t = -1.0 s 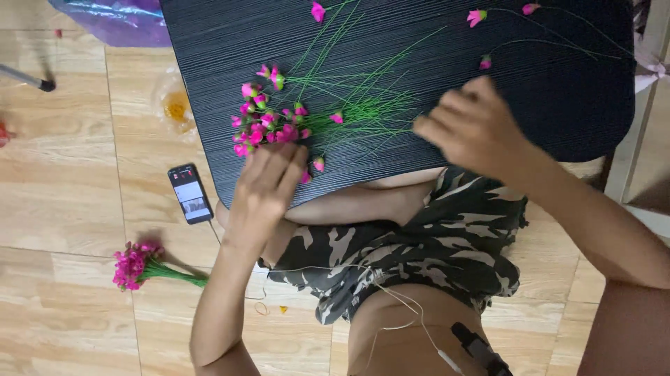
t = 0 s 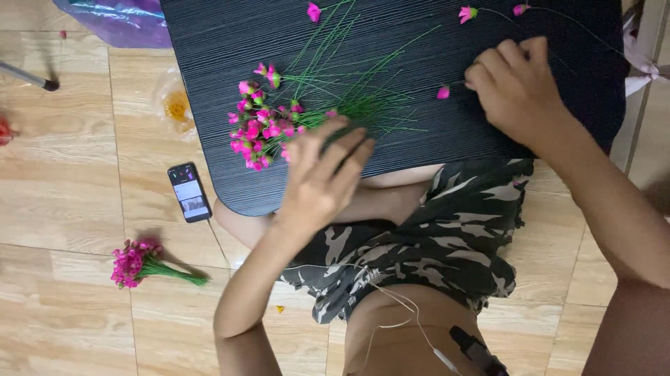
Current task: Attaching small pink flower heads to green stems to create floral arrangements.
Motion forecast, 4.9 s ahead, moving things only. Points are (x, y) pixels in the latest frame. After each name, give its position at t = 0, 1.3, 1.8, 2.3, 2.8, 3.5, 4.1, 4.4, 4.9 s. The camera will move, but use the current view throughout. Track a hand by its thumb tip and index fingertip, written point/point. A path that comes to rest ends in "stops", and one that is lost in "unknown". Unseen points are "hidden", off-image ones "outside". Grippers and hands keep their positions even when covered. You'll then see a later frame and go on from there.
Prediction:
pink flower on green stem: (461, 86) (396, 185) hidden hidden hidden hidden hidden hidden hidden
pink flower on green stem: (500, 15) (500, 15) (500, 15) (464, 30) (374, 143) (368, 168) hidden hidden hidden
pink flower on green stem: (559, 14) (559, 14) (559, 14) (559, 14) (559, 14) (559, 14) (559, 14) (559, 14) outside
left hand: (370, 153)/(369, 140) (367, 199)/(385, 182) (320, 169)/(334, 159) (288, 126)/(297, 119) (385, 159)/(378, 127) (367, 172)/(369, 164) (352, 184)/(356, 183) (317, 160)/(323, 161) (280, 126)/(286, 102)
right hand: (472, 65)/(478, 81) (399, 182)/(403, 191) (424, 136)/(421, 144) (484, 18)/(474, 24) (391, 120)/(399, 136) (381, 151)/(389, 165) (366, 179)/(383, 186) (397, 150)/(406, 154) (560, 20)/(559, 7)

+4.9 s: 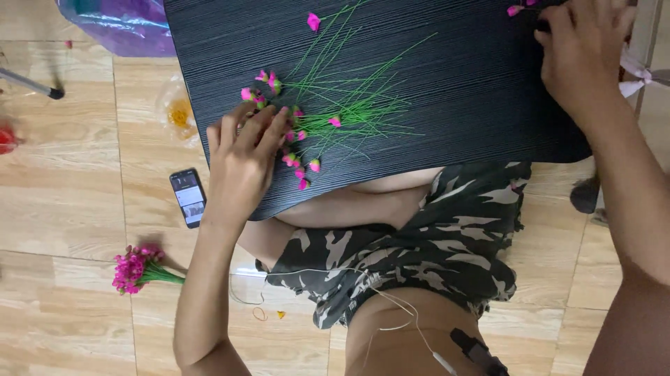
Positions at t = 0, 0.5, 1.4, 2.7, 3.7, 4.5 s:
pink flower on green stem: (532, 8) (531, 41) (421, 172) hidden hidden hidden
left hand: (279, 131)/(284, 108) (323, 148)/(327, 137) (423, 176)/(427, 159) (366, 191)/(377, 162) (252, 164)/(284, 160) (234, 147)/(223, 116)
right hand: (550, 28)/(549, 15) (561, 23)/(552, 12) (426, 168)/(433, 173) (393, 165)/(377, 164) (393, 93)/(393, 117) (370, 154)/(305, 70)

